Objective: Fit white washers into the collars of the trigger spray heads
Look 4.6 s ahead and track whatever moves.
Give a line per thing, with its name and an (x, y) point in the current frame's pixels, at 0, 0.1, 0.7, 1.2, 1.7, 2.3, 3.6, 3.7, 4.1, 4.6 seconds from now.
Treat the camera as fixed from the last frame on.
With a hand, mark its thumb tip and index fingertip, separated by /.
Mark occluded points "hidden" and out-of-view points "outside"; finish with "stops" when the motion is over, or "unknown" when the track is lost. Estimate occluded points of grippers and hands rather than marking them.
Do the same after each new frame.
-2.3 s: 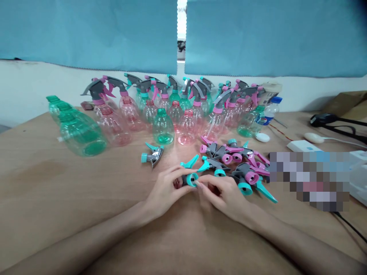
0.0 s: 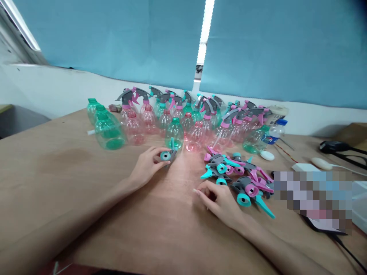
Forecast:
muted teal and grey trigger spray head: (167, 155) (175, 160) (189, 175) (190, 179) (190, 179) (192, 182) (193, 184) (193, 183) (191, 181) (187, 174)
small white washer: (166, 156) (174, 163) (190, 180) (192, 184) (192, 184) (195, 187) (197, 190) (197, 189) stops
left hand: (169, 161)/(170, 151) (177, 167)/(181, 159) (189, 186)/(195, 175) (192, 191)/(198, 178) (192, 190)/(198, 177) (194, 194)/(200, 181) (192, 193)/(200, 187) (193, 191)/(200, 185) (194, 192)/(200, 182) (188, 182)/(192, 176)
right hand: (197, 191)/(199, 199) (197, 190)/(199, 197) (194, 195)/(191, 182) (193, 196)/(194, 183) (194, 195)/(193, 178) (192, 201)/(195, 186) (191, 198)/(201, 199) (192, 196)/(200, 196) (196, 188)/(199, 196) (197, 187)/(202, 192)

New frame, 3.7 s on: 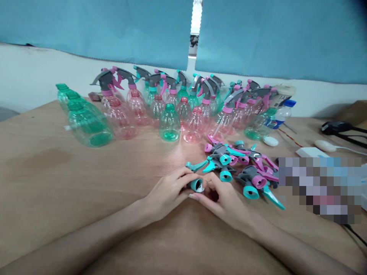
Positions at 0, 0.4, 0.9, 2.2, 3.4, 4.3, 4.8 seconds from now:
muted teal and grey trigger spray head: (194, 181) (192, 179) (186, 171) (194, 181) stops
left hand: (194, 188)/(202, 181) (196, 190)/(202, 178) (188, 179)/(193, 171) (198, 193)/(202, 180) stops
right hand: (194, 195)/(203, 194) (199, 186)/(203, 194) (199, 185)/(205, 189) (203, 190)/(202, 192) (206, 187)/(201, 187) (205, 190)/(200, 186) (206, 191)/(200, 186)

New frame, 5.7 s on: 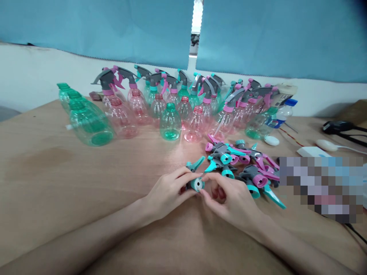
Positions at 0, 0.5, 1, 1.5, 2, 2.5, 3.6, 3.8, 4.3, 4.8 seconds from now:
muted teal and grey trigger spray head: (194, 180) (194, 182) (193, 180) (193, 181) (192, 175) (193, 177) (240, 151) (251, 157) (259, 161) (259, 161)
small white washer: (198, 184) (198, 186) (198, 183) (197, 185) (194, 179) (196, 180) (243, 155) (253, 161) hidden hidden
left hand: (199, 190)/(202, 179) (200, 192)/(204, 181) (199, 190)/(201, 177) (201, 191)/(201, 179) (193, 183)/(199, 175) (194, 185)/(200, 176) (244, 162)/(251, 151) (248, 166)/(259, 157) (235, 153)/(238, 146) (220, 156)/(219, 159)
right hand: (204, 191)/(202, 183) (202, 190)/(201, 186) (204, 187)/(202, 183) (202, 187)/(202, 190) (202, 191)/(194, 188) (197, 191)/(197, 181) (199, 204)/(204, 211) (196, 202)/(202, 207) (205, 184)/(205, 189) (213, 167)/(218, 153)

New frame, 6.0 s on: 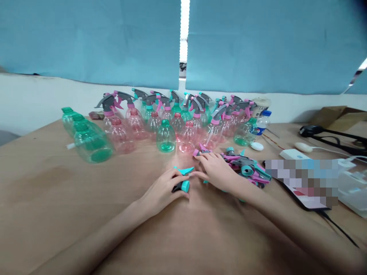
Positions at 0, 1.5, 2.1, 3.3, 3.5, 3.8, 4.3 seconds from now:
small white washer: hidden (184, 181) (185, 184) (190, 190) (190, 189) (189, 188) (192, 192)
left hand: (189, 196)/(192, 180) (186, 187)/(186, 178) (187, 190)/(189, 180) (189, 193)/(194, 187) stops
right hand: (193, 174)/(196, 159) (187, 191)/(186, 184) (188, 196)/(185, 184) (188, 199)/(196, 203) (187, 199)/(196, 203) (188, 199)/(191, 190) (189, 194)/(195, 196)

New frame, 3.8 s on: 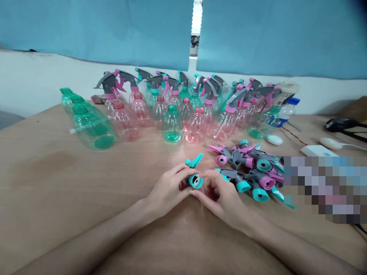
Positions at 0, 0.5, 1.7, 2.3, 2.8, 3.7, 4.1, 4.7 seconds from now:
small white washer: (197, 182) (200, 186) (208, 172) (198, 184) (197, 181) (196, 182) (198, 184) (196, 181)
left hand: (198, 188)/(200, 178) (199, 187)/(201, 178) (192, 182)/(197, 172) (202, 193)/(203, 178) (199, 189)/(201, 176) (199, 187)/(200, 176) stops
right hand: (195, 193)/(199, 184) (196, 189)/(203, 191) (209, 171)/(209, 171) (203, 183)/(199, 183) (207, 183)/(204, 185) (205, 187)/(199, 183) (204, 188)/(198, 184) (202, 188)/(201, 189)

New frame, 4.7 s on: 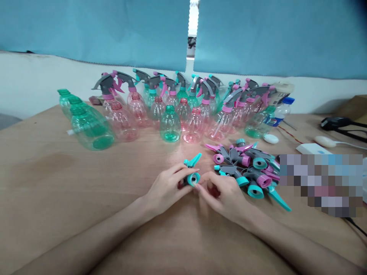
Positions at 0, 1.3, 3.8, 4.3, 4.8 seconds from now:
teal and grey trigger spray head: (190, 176) (159, 156) (150, 157) stops
teal and grey trigger spray head: (231, 171) (231, 171) (222, 173) (195, 172) (195, 176)
left hand: (196, 184)/(199, 174) (172, 163)/(163, 155) unknown
right hand: (199, 186)/(198, 187) (198, 183)/(194, 183) (216, 174)/(212, 171) (207, 177)/(206, 167) (204, 183)/(203, 172)

